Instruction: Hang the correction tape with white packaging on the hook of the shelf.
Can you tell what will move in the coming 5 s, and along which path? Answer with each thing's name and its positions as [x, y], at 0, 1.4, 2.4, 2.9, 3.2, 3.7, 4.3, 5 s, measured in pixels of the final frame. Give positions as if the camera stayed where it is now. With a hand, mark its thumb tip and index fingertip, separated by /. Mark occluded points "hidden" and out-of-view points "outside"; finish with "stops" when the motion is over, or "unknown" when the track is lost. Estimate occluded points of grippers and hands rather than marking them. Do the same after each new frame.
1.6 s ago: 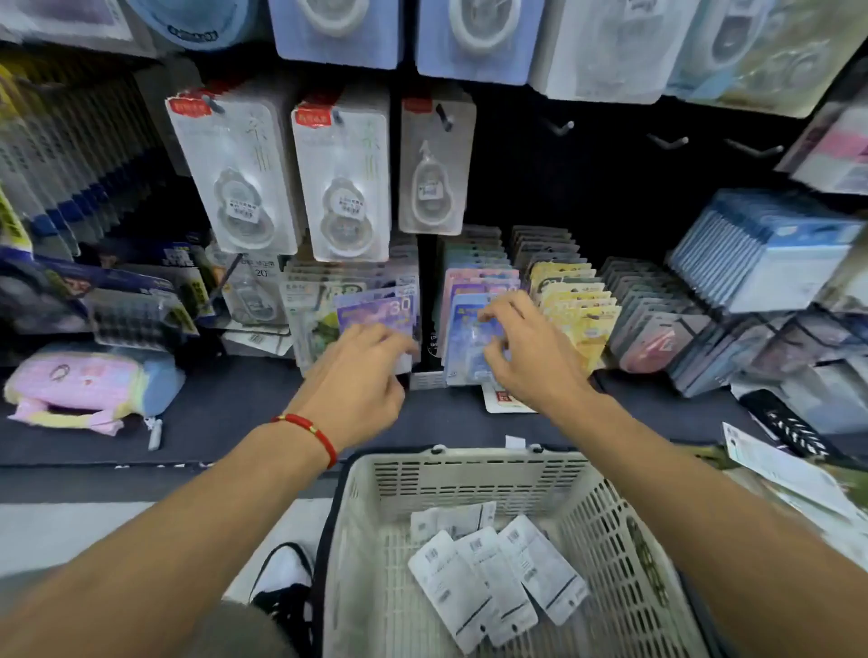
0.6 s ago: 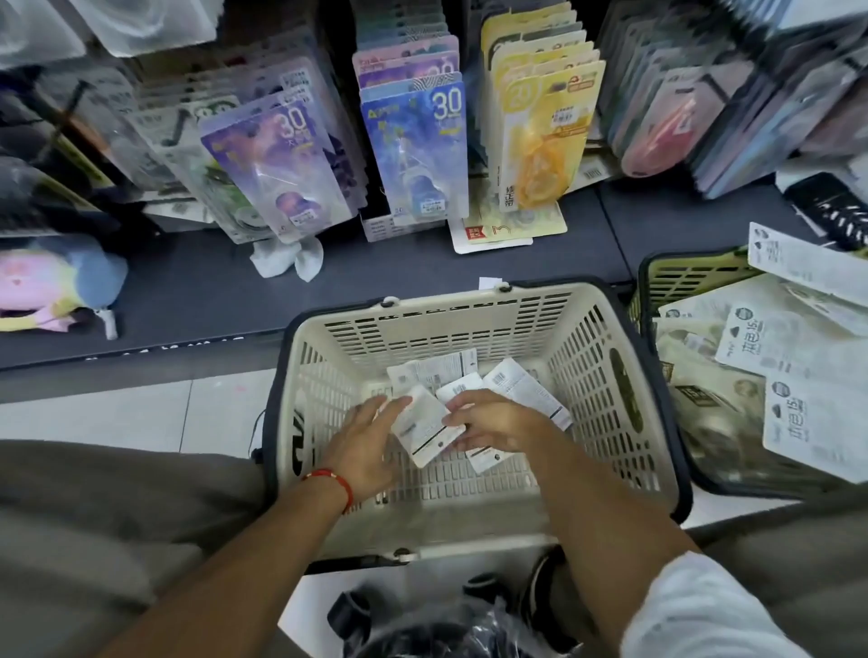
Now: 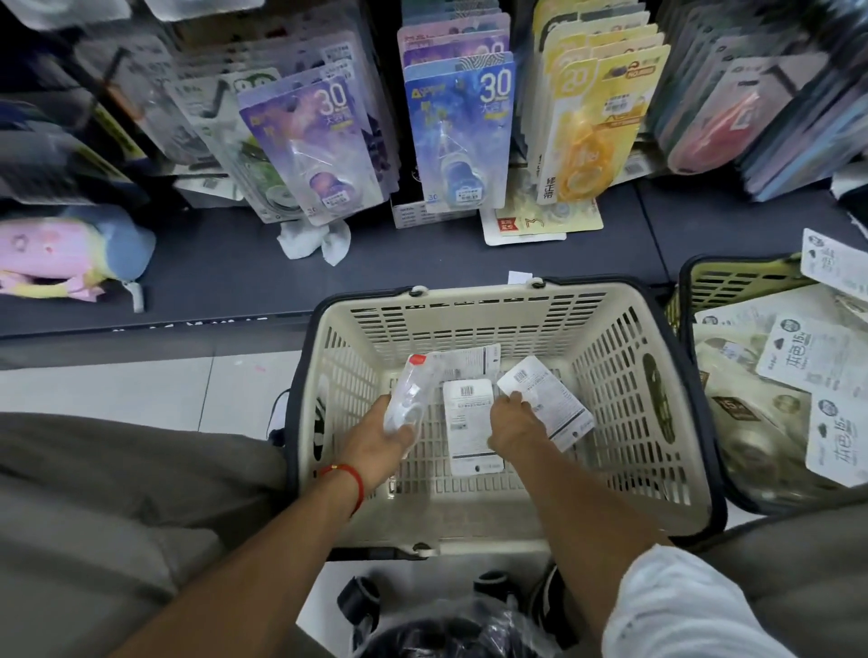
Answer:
white correction tape pack: [411, 393] [409, 405] [395, 400] [370, 403] [384, 392] [405, 383] [359, 384] [391, 324]
white correction tape pack: [471, 426] [466, 464] [434, 412] [400, 419] [408, 406] [417, 383] [374, 385] [397, 335]
white correction tape pack: [547, 402] [547, 402] [547, 402] [529, 393] [516, 400] [448, 427] [396, 402] [419, 345]
white correction tape pack: [464, 364] [464, 364] [464, 364] [464, 364] [464, 364] [454, 376] [444, 388] [429, 350]
left hand: [417, 410]/[414, 397] [407, 431]/[403, 409] [434, 417]/[426, 404] [419, 437]/[395, 409] [421, 423]/[399, 392] [441, 413]/[427, 387] [408, 412]/[374, 388] [447, 392]/[399, 327]
right hand: [492, 438]/[506, 400] [494, 444]/[481, 424] [441, 432]/[448, 413] [558, 450]/[533, 386] [531, 413]/[522, 390] [463, 396]/[467, 384] [461, 396]/[463, 385] [435, 300]/[430, 312]

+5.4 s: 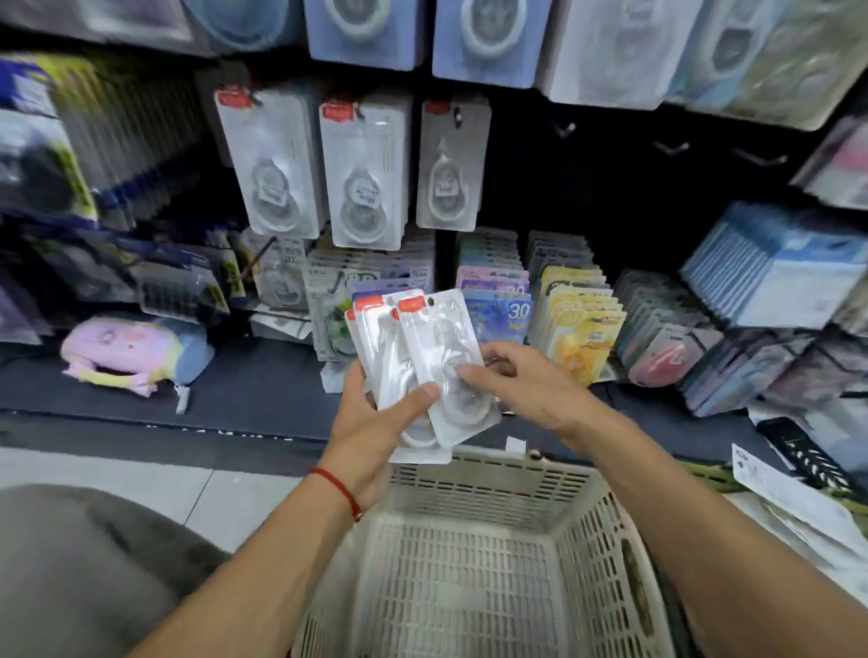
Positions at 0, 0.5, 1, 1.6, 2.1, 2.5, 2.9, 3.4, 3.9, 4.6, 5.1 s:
white correction tape pack: [361, 346] [307, 184] [264, 156] [297, 170] [321, 180] [277, 170] [290, 171] [322, 194] [348, 220] [412, 218] [458, 202]
white correction tape pack: [376, 346] [333, 167] [284, 145] [324, 170] [362, 185] [324, 182] [333, 185] [372, 193] [451, 185] [470, 143] hidden
white correction tape pack: [401, 380] [370, 220] [340, 193] [379, 210] [451, 201] [457, 194] [451, 163] [451, 163] hidden hidden hidden
white correction tape pack: [449, 366] [468, 198] [461, 190] [451, 153] hidden hidden hidden hidden hidden hidden hidden
left hand: [437, 390]/[397, 352] [388, 213]/[336, 178] [347, 181]/[304, 160] [385, 198]/[351, 191] [376, 187]/[353, 178] [339, 178]/[307, 163] [349, 185]/[317, 166] [387, 200]/[348, 189] [351, 238]/[336, 192] [407, 236]/[394, 170] [424, 254]/[410, 176]
right hand: [456, 362]/[460, 367] [479, 212]/[489, 214] [473, 185]/[481, 188] [392, 234]/[407, 220] [456, 217]/[463, 210] [466, 197]/[483, 188] [435, 252]/[432, 202] [401, 238]/[401, 240] [478, 220]/[478, 212] [419, 229]/[428, 221] [469, 201]/[478, 198]

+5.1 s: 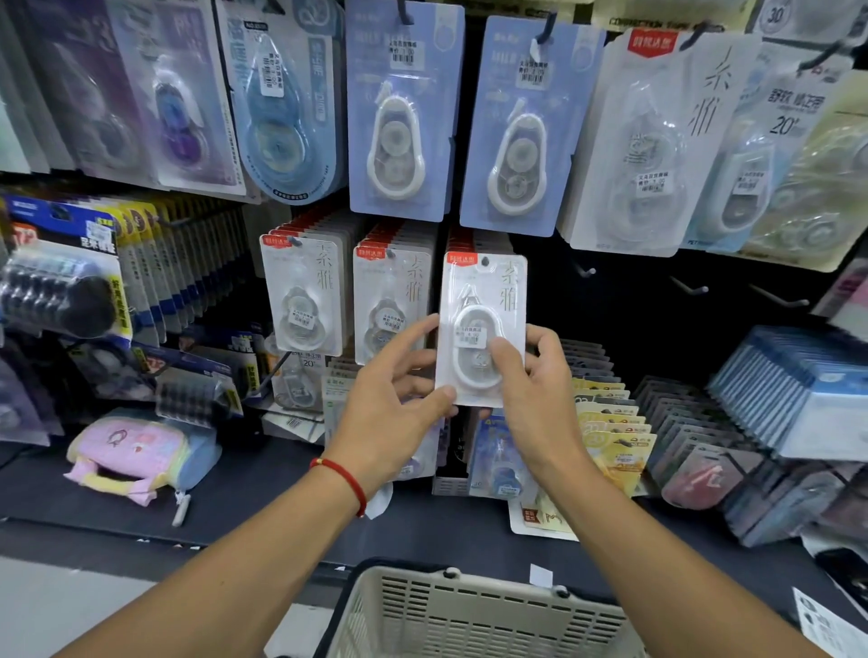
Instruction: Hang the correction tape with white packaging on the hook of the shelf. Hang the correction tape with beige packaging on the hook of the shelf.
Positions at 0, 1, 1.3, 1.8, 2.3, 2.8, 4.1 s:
white correction tape pack: [480, 328] [463, 322] stops
cream shopping basket: [486, 627] [486, 627] outside outside outside outside outside
beige correction tape pack: hidden outside outside outside outside outside [592, 606]
left hand: [449, 389]/[437, 316] [424, 545]/[437, 497] outside/[363, 646] outside outside outside outside/[518, 614]
right hand: [494, 339]/[502, 333] [582, 563]/[565, 515] outside/[629, 628] outside/[639, 655] outside outside outside/[604, 601]

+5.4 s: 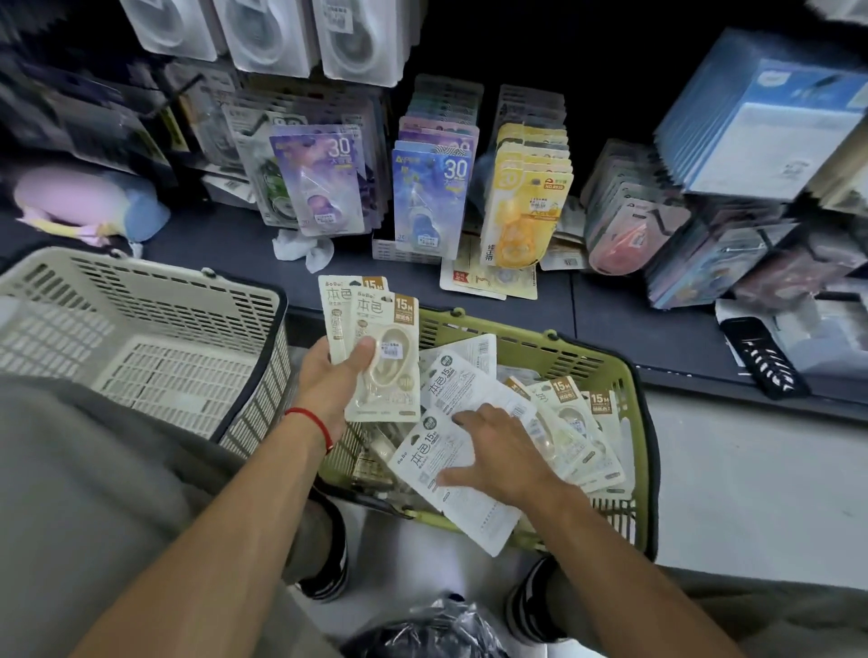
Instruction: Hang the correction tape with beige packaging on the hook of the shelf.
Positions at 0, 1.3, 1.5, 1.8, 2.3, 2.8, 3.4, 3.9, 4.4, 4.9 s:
beige correction tape pack: [339, 319] [321, 335] [311, 324] [379, 281] [383, 45] outside outside outside outside outside
beige correction tape pack: [384, 355] [344, 350] [333, 340] [395, 300] [410, 111] [280, 27] [263, 5] outside [311, 17] [348, 17]
beige correction tape pack: [454, 482] [406, 379] [399, 369] [444, 338] [441, 93] [301, 7] outside outside outside outside
beige correction tape pack: [471, 393] [463, 395] [506, 354] [516, 312] [515, 74] outside outside outside hidden hidden
left hand: [369, 341]/[369, 334] [382, 384]/[368, 350] [373, 371]/[350, 343] [420, 327]/[407, 303] [438, 72]/[413, 78] [346, 82]/[284, 11] [344, 50]/outside [404, 36]/outside [351, 44]/outside [388, 13]/outside
right hand: [435, 473]/[453, 415] [459, 434]/[464, 385] [518, 376]/[508, 360] [534, 331]/[524, 310] [520, 104]/[540, 119] outside [485, 14]/[520, 6] [435, 100]/[447, 55] [478, 1]/outside [437, 65]/[434, 70]

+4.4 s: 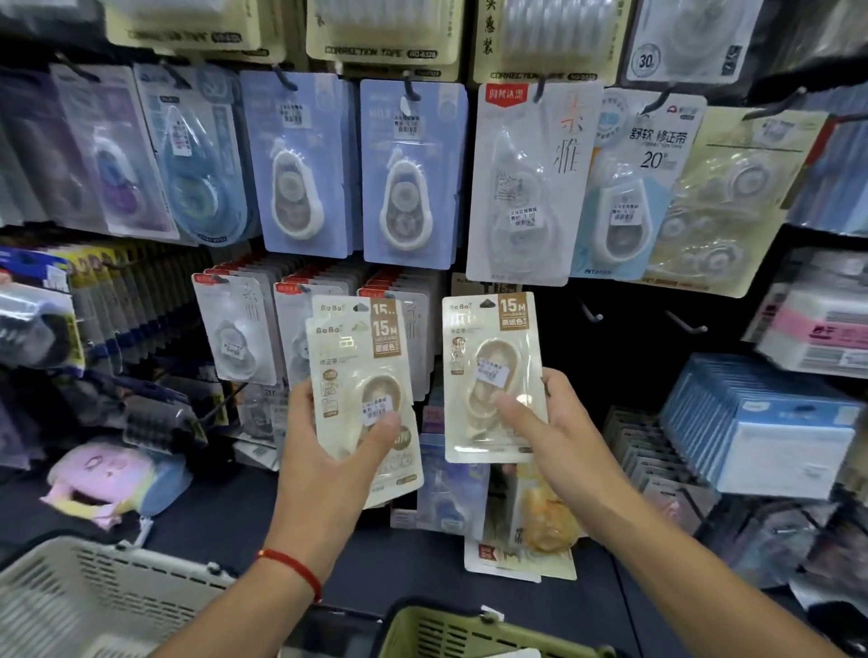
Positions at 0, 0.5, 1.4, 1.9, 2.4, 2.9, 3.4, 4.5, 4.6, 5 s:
beige correction tape pack: [346, 308] [438, 346] [383, 385] [371, 378] [455, 394] [484, 379] [486, 366] [479, 327] stops
beige correction tape pack: [365, 407] [396, 415] [496, 375] [491, 376] [492, 302] hidden hidden hidden hidden hidden
beige correction tape pack: [494, 377] [477, 328] hidden hidden hidden hidden hidden hidden hidden hidden
left hand: [394, 417]/[353, 379] [430, 418]/[382, 387] [384, 408]/[369, 384] [375, 401]/[356, 378] [441, 429]/[433, 387] [468, 423]/[439, 367] [431, 427]/[423, 369] [412, 487]/[435, 452] [428, 577]/[457, 550] outside
right hand: [498, 388]/[508, 368] [466, 427]/[463, 424] [515, 414]/[515, 411] [512, 408]/[512, 399] [466, 428]/[468, 405] [500, 398]/[504, 380] [496, 393]/[505, 373] [503, 452]/[489, 436] [527, 551]/[513, 541] outside

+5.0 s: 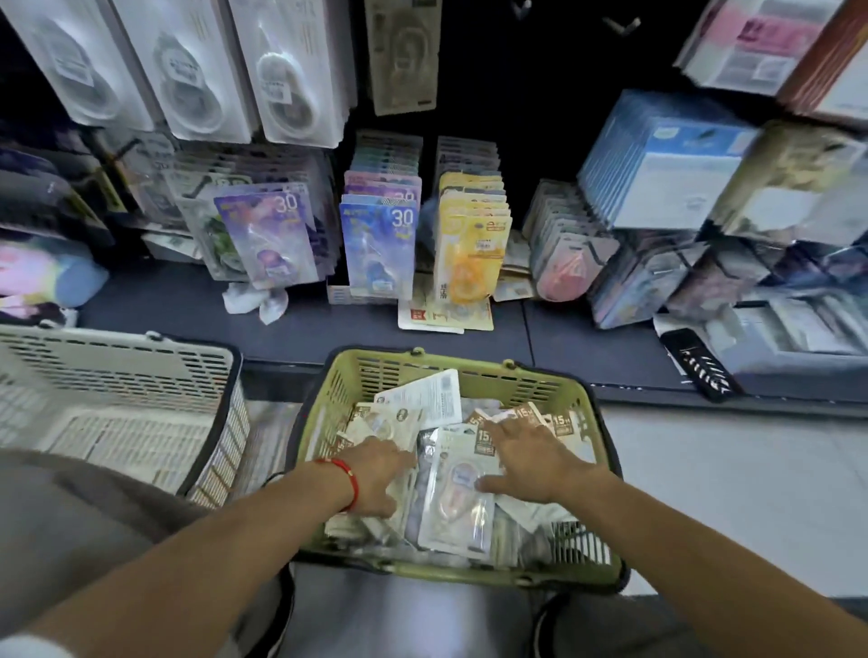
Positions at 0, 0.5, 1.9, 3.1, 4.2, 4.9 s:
beige correction tape pack: [458, 491] [452, 425] [445, 385] [392, 414] [246, 52] [109, 32]
beige correction tape pack: [522, 454] [522, 454] [428, 449] [402, 428] [296, 82] [179, 50]
beige correction tape pack: [548, 457] [548, 457] [534, 452] [446, 428] [345, 117] [294, 129]
beige correction tape pack: [570, 437] [570, 437] [570, 437] [560, 415] [401, 80] [394, 74]
left hand: [391, 504]/[412, 458] [459, 446]/[449, 421] [446, 449]/[428, 427] [443, 430]/[436, 406] [354, 119]/[330, 73] [256, 104]/[207, 55]
right hand: [476, 482]/[485, 421] [496, 376]/[503, 369] [527, 469]/[564, 436] [536, 456]/[565, 382] [405, 77]/[406, 82] [396, 66]/[415, 58]

